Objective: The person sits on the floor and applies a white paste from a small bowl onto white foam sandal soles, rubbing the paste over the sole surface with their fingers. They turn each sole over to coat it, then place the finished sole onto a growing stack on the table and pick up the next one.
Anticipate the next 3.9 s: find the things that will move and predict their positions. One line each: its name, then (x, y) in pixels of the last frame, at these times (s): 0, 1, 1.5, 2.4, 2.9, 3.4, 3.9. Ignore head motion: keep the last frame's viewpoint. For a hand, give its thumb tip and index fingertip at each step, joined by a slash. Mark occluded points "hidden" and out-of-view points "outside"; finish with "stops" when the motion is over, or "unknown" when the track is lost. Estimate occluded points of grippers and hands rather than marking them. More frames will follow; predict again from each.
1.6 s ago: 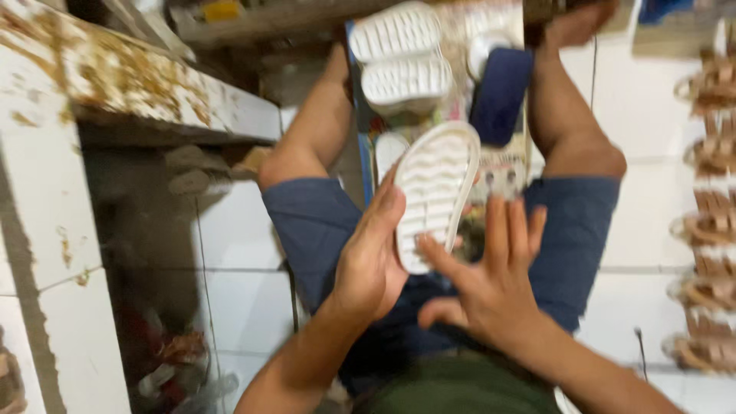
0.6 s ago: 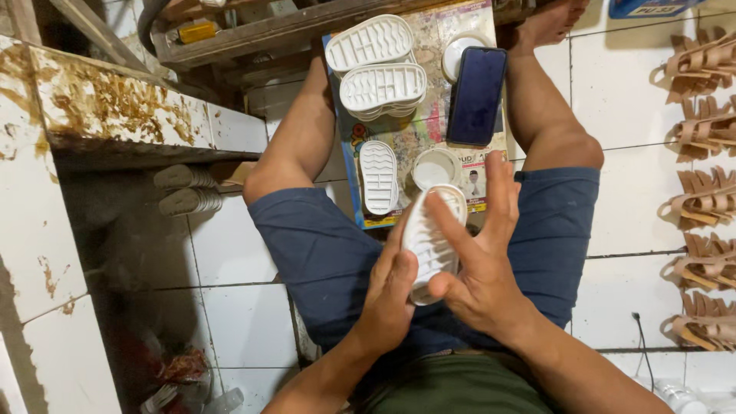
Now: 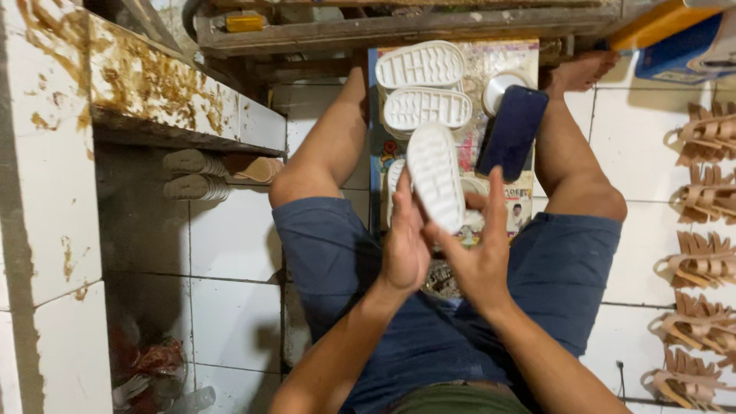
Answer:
white foam sandal sole: (436, 178) (405, 88) stops
white foam sandal sole: (394, 184) (401, 196) (464, 283) (427, 219) (443, 263) (515, 288) (490, 227)
left hand: (396, 196)/(418, 161) (395, 187)/(407, 172) (458, 306)/(467, 245) (409, 222)/(399, 193) (441, 274)/(432, 219) (492, 298)/(492, 234) (478, 250)/(443, 205)
right hand: (432, 231)/(498, 176) (455, 223)/(464, 193) (518, 340)/(504, 263) (461, 243)/(463, 215) (492, 253)/(499, 236) (528, 327)/(522, 248) (484, 345)/(476, 271)

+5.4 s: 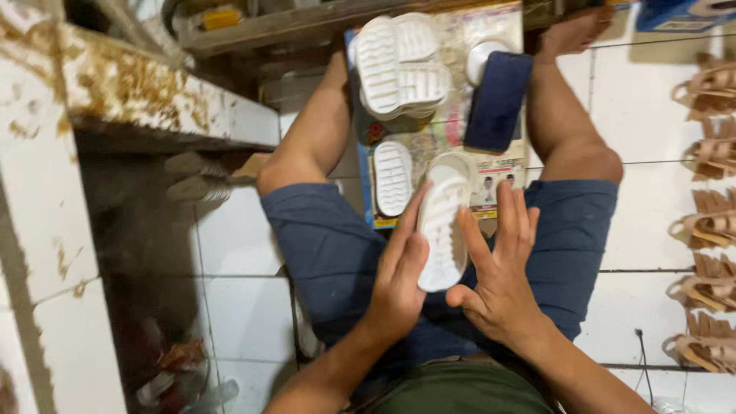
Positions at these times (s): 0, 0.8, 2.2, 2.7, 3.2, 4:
white foam sandal sole: (443, 230) (439, 61) (421, 57) stops
white foam sandal sole: (392, 178) hidden (472, 259) (454, 176) (359, 207) (460, 237)
left hand: (415, 232)/(426, 185) (415, 151)/(403, 124) (467, 276)/(469, 220) (472, 217)/(457, 176) (345, 194)/(351, 168) (456, 265)/(457, 198)
right hand: (452, 292)/(459, 213) (431, 118)/(500, 63) (509, 310)/(503, 210) (444, 309)/(460, 254) (445, 200)/(455, 169) (497, 294)/(490, 220)

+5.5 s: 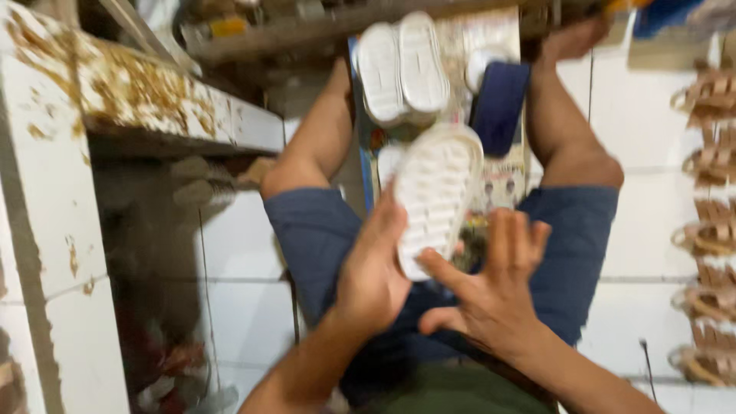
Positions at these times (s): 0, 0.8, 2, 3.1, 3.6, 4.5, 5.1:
white foam sandal sole: (437, 200) (447, 236) (395, 42) stops
white foam sandal sole: (389, 164) (389, 164) (389, 164) (445, 258) (441, 200) (424, 250) (456, 222)
left hand: (410, 215)/(435, 174) (418, 250)/(429, 201) (345, 18)/(333, 15) (449, 279)/(448, 213) (455, 230)/(436, 171) (422, 271)/(420, 215) (456, 248)/(445, 189)
right hand: (427, 308)/(442, 222) (463, 299)/(474, 214) outside (500, 309)/(488, 237) (456, 304)/(467, 241) (497, 280)/(487, 231) (500, 346)/(483, 265)

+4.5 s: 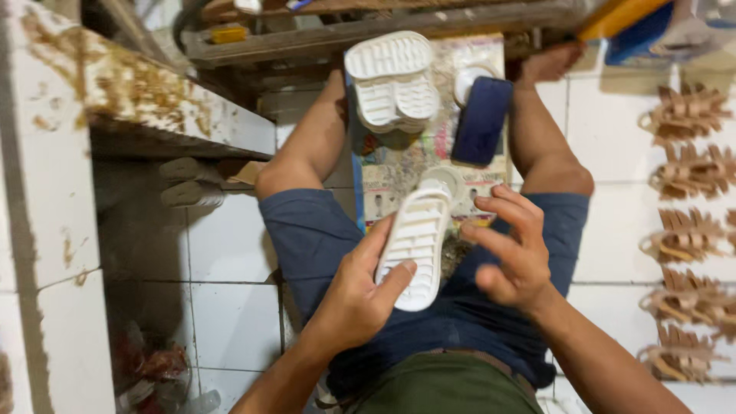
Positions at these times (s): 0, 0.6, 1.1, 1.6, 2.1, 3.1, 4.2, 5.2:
white foam sandal sole: (414, 248) (450, 222) (409, 197) (437, 231) (438, 231) (423, 233) (400, 96) (400, 96)
left hand: (412, 267)/(411, 214) (445, 242)/(435, 189) (424, 223)/(402, 172) (413, 207)/(431, 175) (419, 211)/(435, 178) (398, 201)/(430, 192) (238, 147)/(259, 162) (231, 226)/(244, 232)
right hand: (481, 276)/(472, 231) (483, 334)/(468, 260) (483, 300)/(467, 235) (426, 305)/(436, 226) (429, 275)/(447, 195) (510, 195)/(486, 164) (475, 174)/(500, 145) (442, 182)/(464, 151)

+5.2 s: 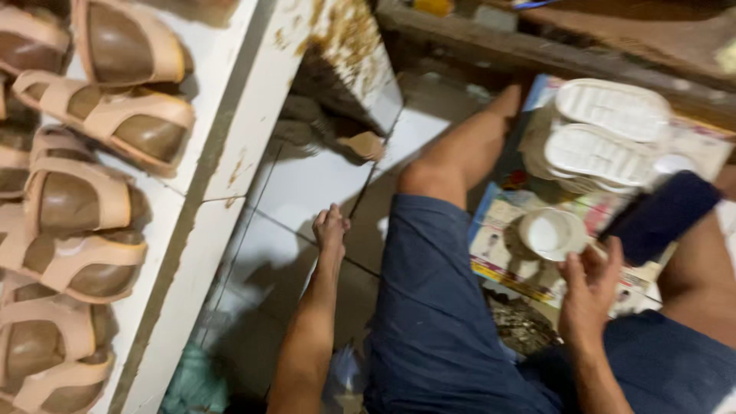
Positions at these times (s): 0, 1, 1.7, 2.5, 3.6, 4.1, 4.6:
stack of white foam soles: (296, 135) hidden (348, 251) (510, 217) (701, 299) stops
white foam sandal sole: hidden hidden hidden (502, 208) (583, 352) (644, 335) (696, 335)
left hand: (333, 188)/(340, 199) outside (338, 258)/(353, 237) (509, 212)/(522, 205) (575, 367)/(600, 317) (631, 364)/(642, 299) (628, 332)/(661, 292)
right hand: (572, 255)/(612, 235) (605, 331)/(648, 314) (524, 258)/(576, 218) (571, 278)/(608, 255) outside/(631, 338) outside/(644, 360) outside/(552, 337)

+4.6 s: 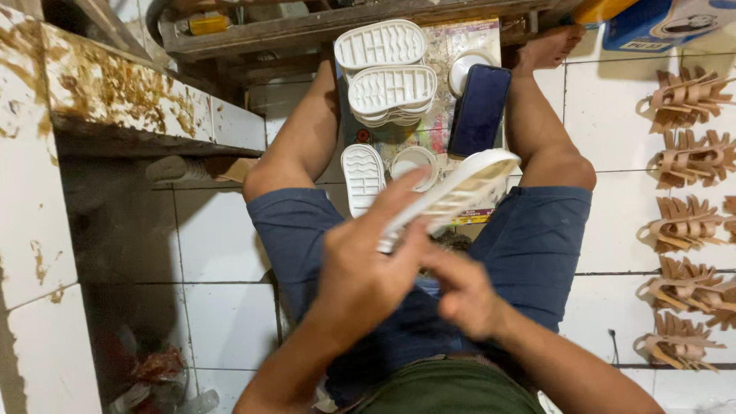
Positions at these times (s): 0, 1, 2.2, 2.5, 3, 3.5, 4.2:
white foam sandal sole: (451, 198) (407, 254) (409, 186) (400, 193) (438, 222) (402, 193) (406, 238)
left hand: (415, 222)/(410, 179) (403, 280)/(410, 213) (425, 216)/(398, 160) (412, 221)/(386, 170) (411, 213)/(433, 177) (367, 190)/(398, 160) (374, 234)/(402, 208)
right hand: (451, 307)/(410, 255) (464, 309)/(440, 229) (443, 286)/(446, 228) (451, 308)/(438, 249) (419, 281)/(440, 199) (396, 324)/(399, 247) (397, 317)/(401, 244)

